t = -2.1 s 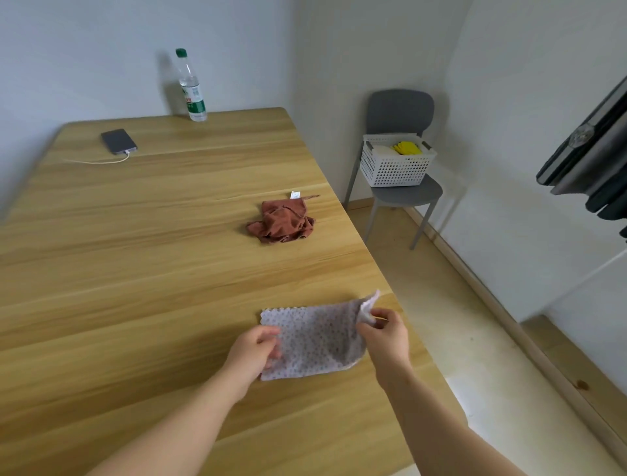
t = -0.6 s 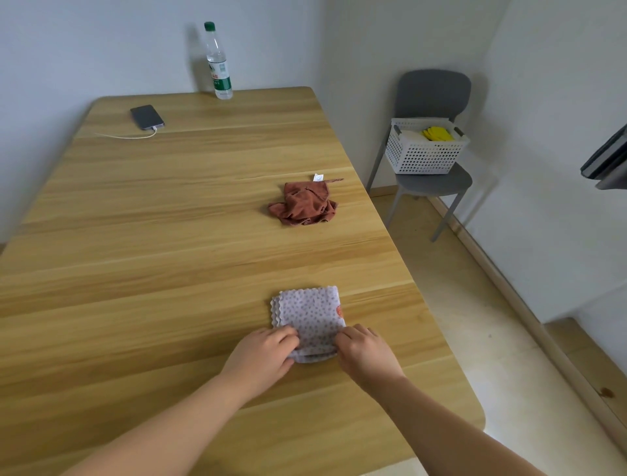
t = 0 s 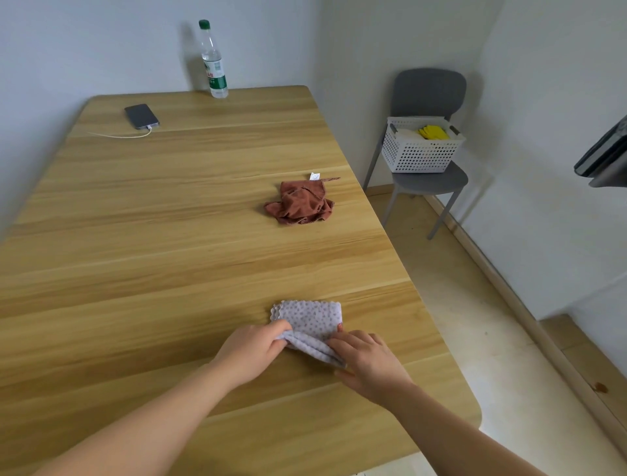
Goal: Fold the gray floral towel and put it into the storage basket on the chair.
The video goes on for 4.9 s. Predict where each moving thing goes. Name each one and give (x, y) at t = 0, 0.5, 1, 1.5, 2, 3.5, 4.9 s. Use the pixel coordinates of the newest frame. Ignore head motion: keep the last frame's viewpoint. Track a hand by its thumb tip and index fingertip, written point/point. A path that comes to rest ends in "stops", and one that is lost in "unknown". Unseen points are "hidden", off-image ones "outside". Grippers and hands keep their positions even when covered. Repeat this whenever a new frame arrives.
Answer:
gray floral towel: (309, 328) (311, 328) (311, 326) (343, 312) (526, 306) (472, 124) (416, 147)
left hand: (286, 331)/(291, 322) (287, 302)/(282, 310) (286, 298)/(274, 302) (312, 288)/(307, 293) (515, 281)/(514, 272) (496, 110)/(482, 100) (434, 137)/(428, 136)
right hand: (332, 380)/(328, 354) (339, 313)/(338, 324) (326, 308)/(348, 319) (354, 311)/(362, 307) (577, 324)/(587, 327) (510, 115)/(509, 110) (445, 134)/(443, 132)

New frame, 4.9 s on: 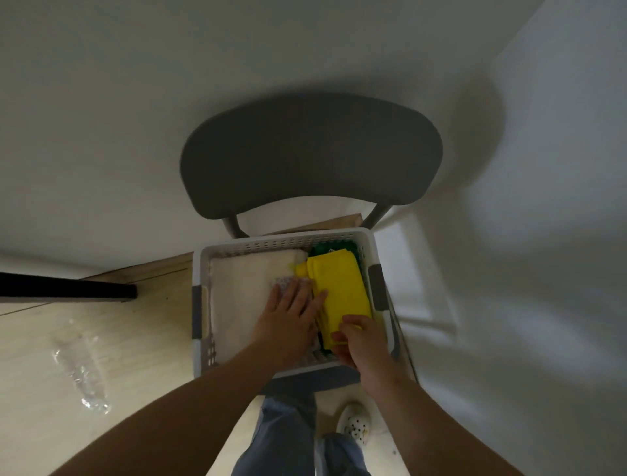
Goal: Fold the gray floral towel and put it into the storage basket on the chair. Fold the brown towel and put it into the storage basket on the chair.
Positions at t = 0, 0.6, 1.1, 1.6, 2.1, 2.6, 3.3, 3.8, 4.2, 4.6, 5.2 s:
gray floral towel: (292, 291) (292, 301) (289, 309) stops
left hand: (312, 329)/(312, 294) (318, 353)/(317, 317) outside outside unknown
right hand: (343, 323)/(337, 317) (360, 368)/(353, 355) outside outside unknown

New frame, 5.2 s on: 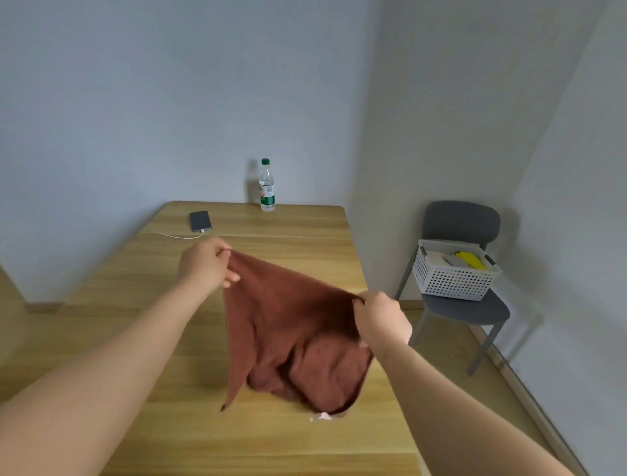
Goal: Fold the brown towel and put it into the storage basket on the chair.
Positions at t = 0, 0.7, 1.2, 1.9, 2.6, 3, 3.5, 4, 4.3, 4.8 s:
brown towel: (296, 336) (300, 342) (299, 392) (302, 397) (303, 398) (306, 405) (306, 402) (304, 431) (304, 421) (306, 396)
left hand: (223, 246)/(232, 244) (220, 351)/(227, 350) (232, 425)/(224, 432) (270, 429)/(272, 400) (268, 431)/(270, 398) (271, 465)/(265, 449) (231, 465)/(245, 460) (244, 471)/(244, 467) (230, 429)/(238, 421) (249, 357)/(251, 354)
right hand: (361, 292)/(354, 302) (362, 374)/(348, 363) (341, 438)/(341, 443) (362, 435)/(366, 439) (370, 447)/(378, 447) (372, 464)/(371, 449) outside outside (382, 450)/(378, 450) (372, 367)/(369, 363)

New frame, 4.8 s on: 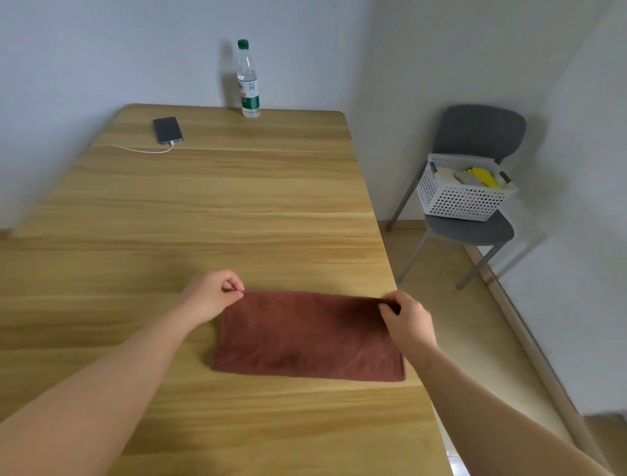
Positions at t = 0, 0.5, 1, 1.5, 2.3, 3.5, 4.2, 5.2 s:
brown towel: (309, 335) (307, 333) (318, 360) (326, 366) (333, 283) (323, 338) (326, 343) (329, 392)
left hand: (240, 296)/(243, 294) (252, 316)/(221, 307) (278, 330)/(291, 317) (298, 297)/(307, 282) (285, 285)/(272, 278) (292, 293)/(292, 293) (289, 412)/(292, 381) (293, 388)/(293, 391)
right hand: (384, 303)/(380, 299) (352, 327)/(352, 316) (337, 330)/(339, 288) (356, 292)/(380, 284) (389, 274)/(379, 270) (356, 298)/(353, 292) (339, 421)/(333, 391) (363, 403)/(368, 406)

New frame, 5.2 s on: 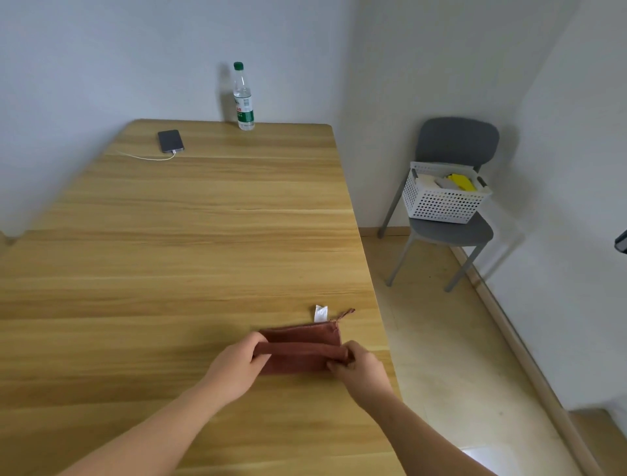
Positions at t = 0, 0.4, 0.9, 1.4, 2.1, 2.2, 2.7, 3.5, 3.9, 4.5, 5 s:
brown towel: (301, 349) (300, 342) (299, 346) (301, 364) (434, 355) (485, 370) (617, 347) (531, 179) (493, 164) (436, 174) (430, 179)
left hand: (270, 347)/(270, 349) (267, 325)/(259, 335) (276, 350)/(286, 335) (285, 372)/(278, 351) (422, 340)/(422, 341) (475, 353)/(470, 329) (605, 338)/(609, 321) (524, 177)/(523, 165) (491, 162)/(484, 155) (434, 176)/(432, 167) (440, 185)/(434, 176)
right hand: (330, 359)/(333, 360) (333, 328)/(334, 331) (320, 364)/(313, 342) (323, 361)/(333, 356) (450, 353)/(450, 349) (507, 373)/(507, 360) outside (539, 182)/(542, 170) (510, 163)/(505, 159) (465, 171)/(462, 172) (464, 178)/(461, 181)

